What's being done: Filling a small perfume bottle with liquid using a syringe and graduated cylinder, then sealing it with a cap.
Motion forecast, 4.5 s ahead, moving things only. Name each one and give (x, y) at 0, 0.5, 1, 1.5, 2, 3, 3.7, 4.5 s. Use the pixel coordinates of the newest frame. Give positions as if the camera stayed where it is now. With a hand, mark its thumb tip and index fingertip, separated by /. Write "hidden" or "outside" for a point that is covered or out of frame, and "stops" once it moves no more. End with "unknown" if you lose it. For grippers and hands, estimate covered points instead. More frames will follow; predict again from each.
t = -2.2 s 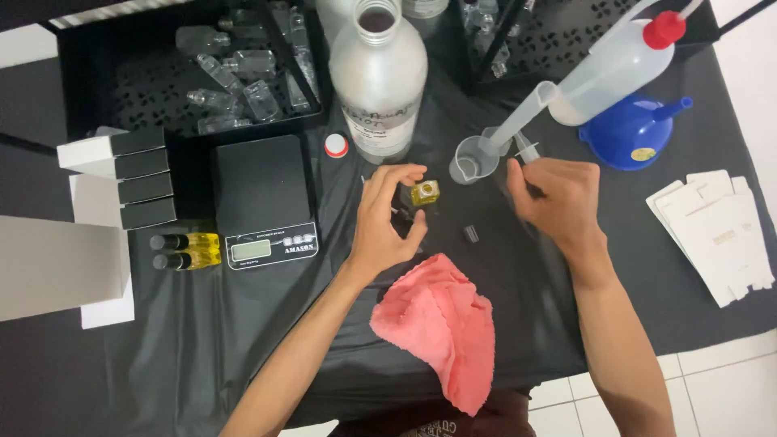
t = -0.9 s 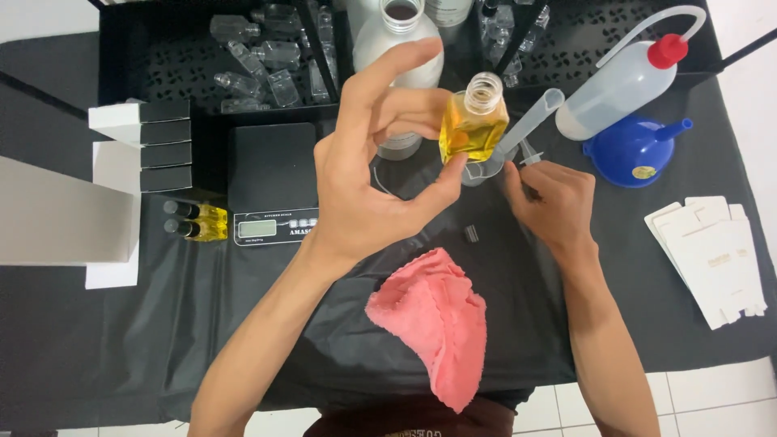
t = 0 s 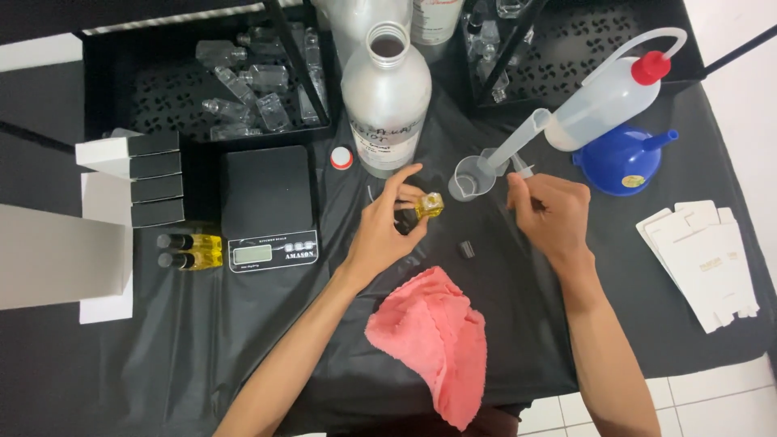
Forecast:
black spray pump with dip tube: (402, 222) (402, 222) (402, 222) (447, 211) (506, 197) (443, 213) stops
left hand: (426, 221)/(419, 166) (417, 204)/(422, 172) (411, 202)/(422, 183) (421, 205)/(428, 193) (430, 219)/(436, 197) (438, 228)/(443, 205) stops
right hand: (510, 170)/(523, 216) (450, 234)/(453, 228) (413, 242)/(411, 232) (438, 237)/(429, 234) (526, 199)/(526, 196) (444, 220)/(440, 202) (459, 208)/(437, 188) (437, 220)/(431, 190)

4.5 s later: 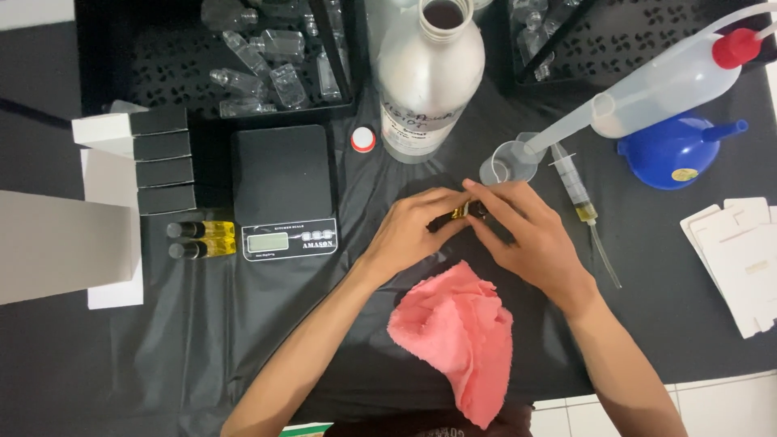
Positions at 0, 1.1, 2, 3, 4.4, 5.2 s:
small glass perfume bottle with yellow liquid: (459, 212) (458, 216) (454, 222) (475, 221) (477, 208) (465, 214)
black spray pump with dip tube: (476, 209) (481, 211) (465, 218) (445, 196) (442, 195) (438, 199)
left hand: (468, 219)/(480, 193) (470, 222)/(479, 196) (473, 226)/(476, 208) (452, 201)/(457, 184) (455, 204)/(455, 186) (455, 212)/(450, 189)
right hand: (472, 214)/(469, 182) (469, 216)/(473, 195) (467, 219)/(476, 225) (467, 227)/(471, 200) (471, 215)/(466, 189) (462, 220)/(453, 195)

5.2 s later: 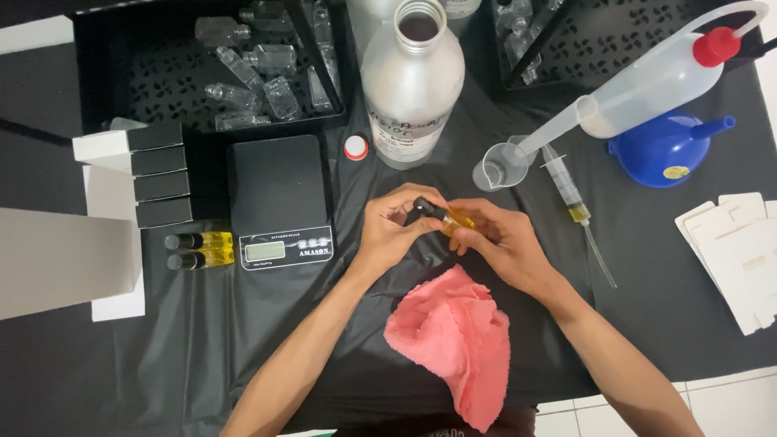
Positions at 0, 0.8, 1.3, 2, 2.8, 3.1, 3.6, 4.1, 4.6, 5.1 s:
small glass perfume bottle with yellow liquid: (458, 222) (462, 226) (459, 239) (459, 255) (468, 216) (442, 207) (448, 205) (451, 214) stops
black spray pump with dip tube: (429, 209) (434, 203) (434, 212) (424, 242) (453, 203) (462, 205) (460, 202) (465, 213) (463, 216) (453, 209)
small clear plastic cap: hidden (533, 235) (533, 235) (533, 235) hidden hidden hidden (476, 212) (468, 216) (456, 206)
left hand: (447, 221)/(442, 198) (442, 205)/(439, 190) (447, 217)/(450, 201) (467, 229)/(513, 227) (461, 222)/(461, 189) (458, 217)/(455, 195) (460, 214)/(466, 182) (459, 222)/(468, 197) (456, 228)/(469, 197) (449, 223)/(461, 194)
right hand: (455, 228)/(445, 204) (459, 230)/(441, 212) (459, 231)/(437, 239) (454, 253)/(435, 249) (460, 232)/(463, 198) (507, 230)/(526, 225) (489, 232)/(492, 200) (483, 211)/(476, 203) (463, 216)/(461, 203) (450, 217)/(456, 196)

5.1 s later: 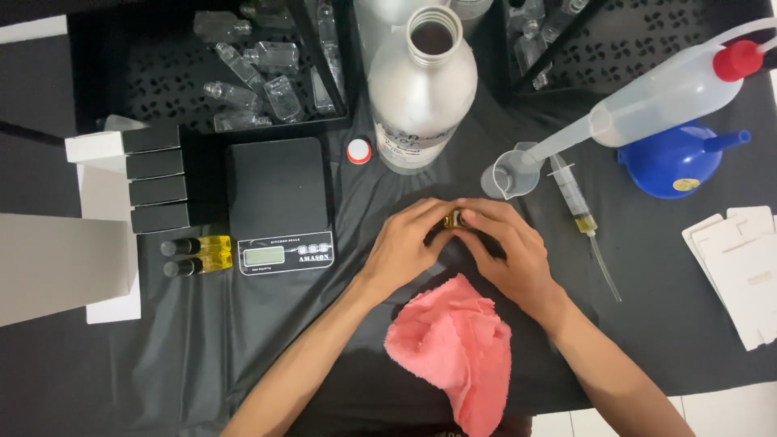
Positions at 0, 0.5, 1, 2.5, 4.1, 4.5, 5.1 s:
small glass perfume bottle with yellow liquid: (450, 221) (449, 222) (465, 231) (320, 267) (206, 284) stops
black spray pump with dip tube: (458, 218) (458, 220) (484, 221) (309, 275) (181, 293) stops
small clear plastic cap: (461, 218) (463, 217) (496, 216) (303, 280) (166, 296) stops
left hand: (452, 232)/(466, 203) (451, 231)/(462, 209) (466, 242)/(478, 208) (445, 257)/(458, 242) (446, 231)/(457, 226) (451, 223)/(472, 214) (464, 228)/(478, 223)
right hand: (454, 227)/(462, 208) (454, 223)/(460, 208) (496, 225)/(508, 196) (300, 296)/(284, 271) (186, 332)/(198, 342) (455, 249)/(445, 246) (571, 202)/(585, 151)

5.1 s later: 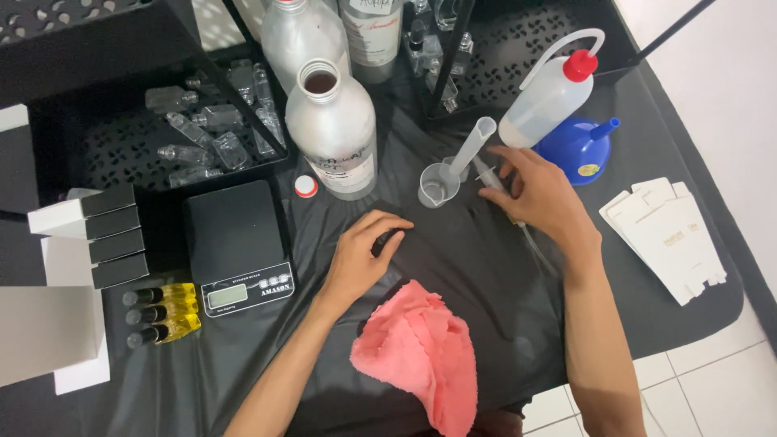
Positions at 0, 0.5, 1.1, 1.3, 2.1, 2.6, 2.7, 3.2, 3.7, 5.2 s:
plastic syringe with tube: (493, 182) (507, 195) outside outside (316, 65) (326, 68) (324, 66) (326, 71) (330, 71) (341, 97)
left hand: (400, 231)/(411, 225) (399, 231)/(411, 225) (390, 235)/(399, 229) (388, 235)/(398, 229) (364, 213)/(381, 210) (335, 78)/(293, 31) (338, 72)/(299, 46) (329, 80)/(300, 55) (322, 82)/(311, 66) (328, 94)/(330, 80)
right hand: (489, 195)/(491, 151) (505, 185)/(499, 131) outside outside (277, 93)/(258, 56) (291, 98)/(268, 54) (300, 97)/(263, 55) (300, 97)/(260, 71) (301, 97)/(264, 58) (360, 142)/(289, 22)

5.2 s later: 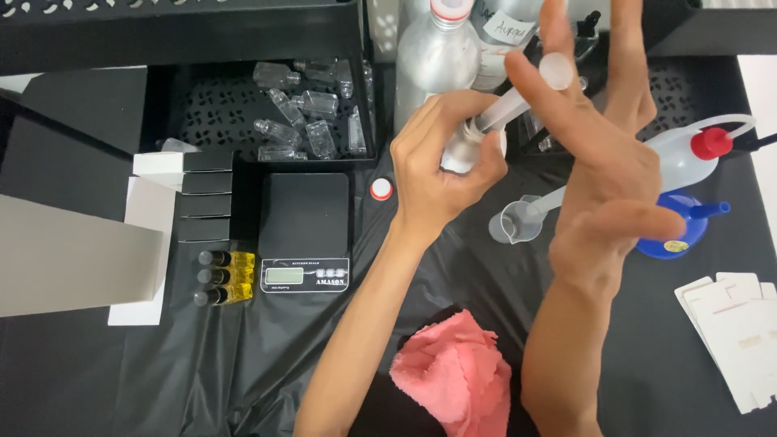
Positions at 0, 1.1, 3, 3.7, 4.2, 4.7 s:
plastic syringe with tube: (480, 125) (483, 128) (697, 112) (652, 230) (620, 229) (574, 225)
clear plastic graduated cylinder: (548, 203) (548, 203) (548, 203) (548, 203) (580, 209) (454, 263)
left hand: (495, 128)/(492, 113) (496, 127)/(490, 109) (418, 273)/(431, 261) (577, 232)/(564, 184) (600, 209)/(604, 183) (443, 245)/(456, 210)
right hand: (671, 236)/(504, 60) (506, 119)/(594, 26) outside (738, 241)/(745, 223) (681, 237)/(682, 226) (593, 245)/(630, 229)

